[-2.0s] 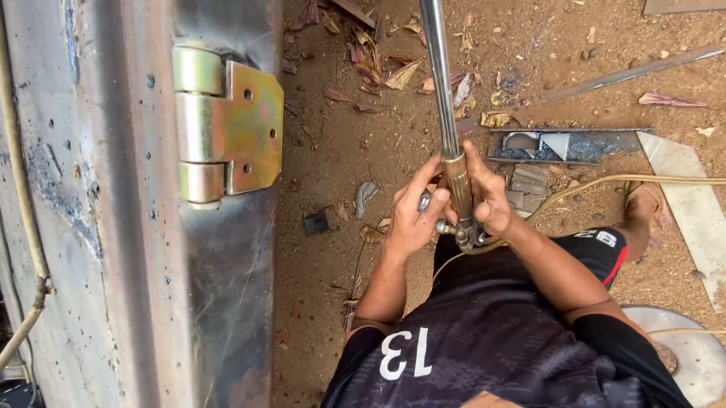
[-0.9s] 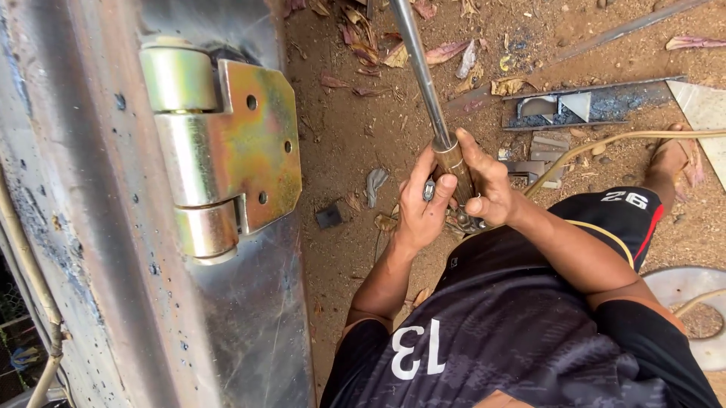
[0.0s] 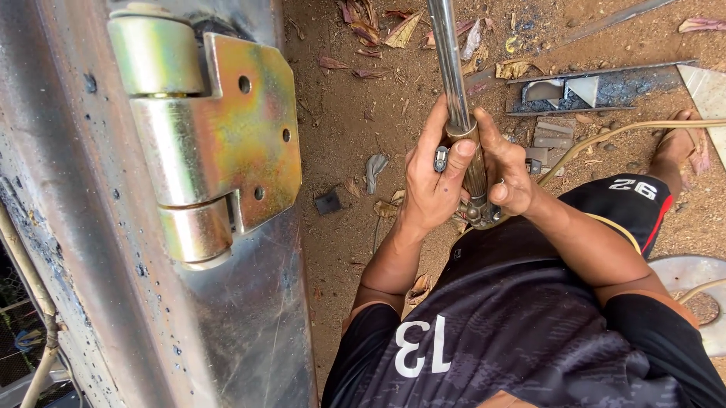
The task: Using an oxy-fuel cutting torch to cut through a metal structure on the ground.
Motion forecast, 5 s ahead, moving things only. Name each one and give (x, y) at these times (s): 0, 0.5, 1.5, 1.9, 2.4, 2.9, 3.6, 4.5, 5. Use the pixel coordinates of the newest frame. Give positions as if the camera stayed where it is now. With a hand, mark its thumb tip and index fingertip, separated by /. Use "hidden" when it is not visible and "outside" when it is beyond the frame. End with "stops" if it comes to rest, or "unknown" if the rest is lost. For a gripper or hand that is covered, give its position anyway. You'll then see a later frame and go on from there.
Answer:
left hand: (461, 145)/(439, 95) (464, 148)/(440, 98) (467, 152)/(440, 106) (468, 154)/(441, 108) (463, 154)/(437, 110) stops

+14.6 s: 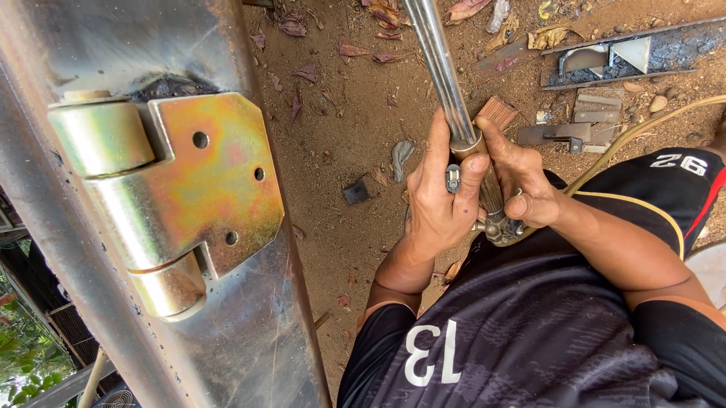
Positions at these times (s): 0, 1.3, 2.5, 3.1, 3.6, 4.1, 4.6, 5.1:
right hand: (512, 222)/(475, 123) (514, 219)/(475, 118) (518, 211)/(487, 113) (520, 211)/(490, 113) (528, 207)/(490, 103) (525, 200)/(487, 111) (530, 200)/(495, 97) (526, 199)/(497, 98)

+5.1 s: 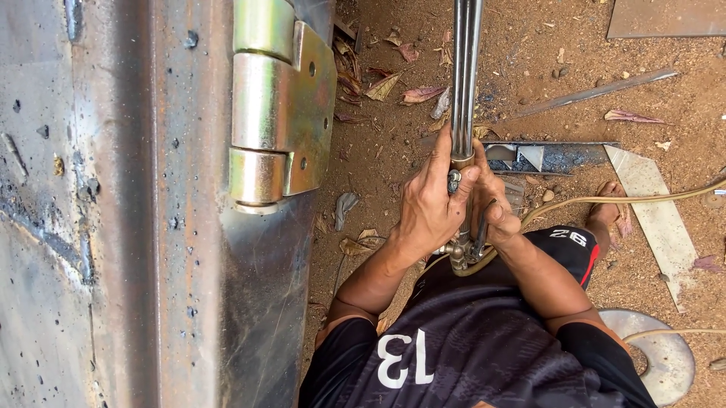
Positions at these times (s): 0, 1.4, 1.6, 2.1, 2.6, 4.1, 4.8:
left hand: (470, 174)/(446, 127) (475, 169)/(447, 119) (470, 172)/(445, 126) (470, 172)/(445, 122) (467, 174)/(443, 128) (459, 179)/(438, 137) (457, 182)/(436, 140)
right hand: (497, 211)/(478, 137) (496, 210)/(473, 141) (494, 214)/(473, 137) (489, 217)/(472, 142) (483, 221)/(470, 144) (468, 230)/(461, 154) (467, 230)/(461, 157)

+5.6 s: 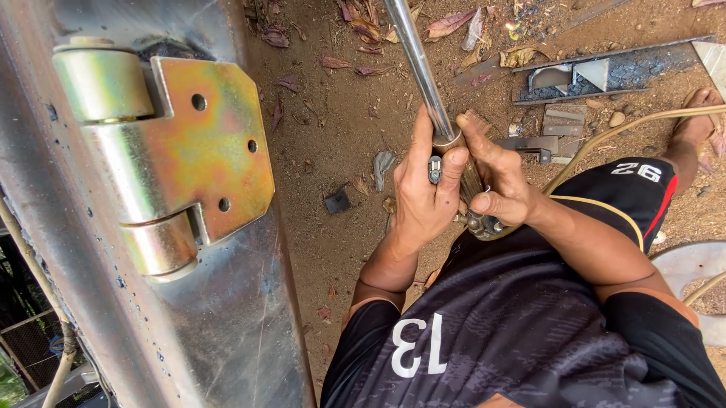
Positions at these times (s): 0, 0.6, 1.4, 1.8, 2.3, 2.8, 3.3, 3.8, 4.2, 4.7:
oxy-fuel cutting torch: (447, 138) (446, 134) (437, 106) (440, 107) (436, 111) (439, 109) (439, 120) (437, 124) (440, 129) (443, 129)
small lighter: (434, 169) (434, 164) (446, 144) (442, 150) (439, 152) (445, 150) (445, 159) (444, 162) stops
left hand: (453, 158)/(420, 108) (453, 152)/(418, 104) (466, 122)/(424, 70) (460, 129)/(423, 78) (458, 131)/(421, 80) (462, 127)/(426, 76) (464, 140)/(426, 88) stops
right hand: (474, 208)/(461, 118) (476, 207)/(456, 117) (479, 185)/(449, 105) (478, 184)/(448, 97) (480, 190)/(453, 104) (480, 196)/(454, 109) (479, 201)/(452, 117) (477, 207)/(453, 123) (472, 214)/(451, 125) (473, 213)/(450, 123)

